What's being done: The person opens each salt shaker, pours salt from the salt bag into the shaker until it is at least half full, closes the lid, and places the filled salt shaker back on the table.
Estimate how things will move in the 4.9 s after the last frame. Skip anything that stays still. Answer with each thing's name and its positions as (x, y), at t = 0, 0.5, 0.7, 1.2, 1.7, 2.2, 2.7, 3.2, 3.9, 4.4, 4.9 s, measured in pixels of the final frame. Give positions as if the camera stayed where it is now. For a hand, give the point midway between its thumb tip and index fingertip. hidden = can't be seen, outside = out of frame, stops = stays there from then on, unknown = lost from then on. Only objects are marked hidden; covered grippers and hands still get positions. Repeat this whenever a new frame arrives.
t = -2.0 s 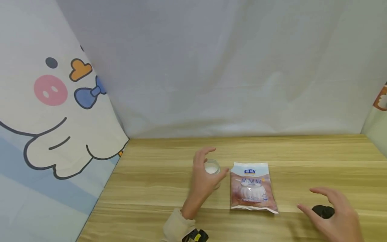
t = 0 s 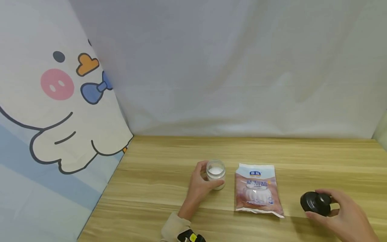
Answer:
black salt shaker lid: (316, 203) (289, 179) (280, 173) (249, 163) (223, 162) (214, 167) stops
right hand: (301, 197) (277, 175) (268, 170) (239, 160) (216, 160) (207, 166) stops

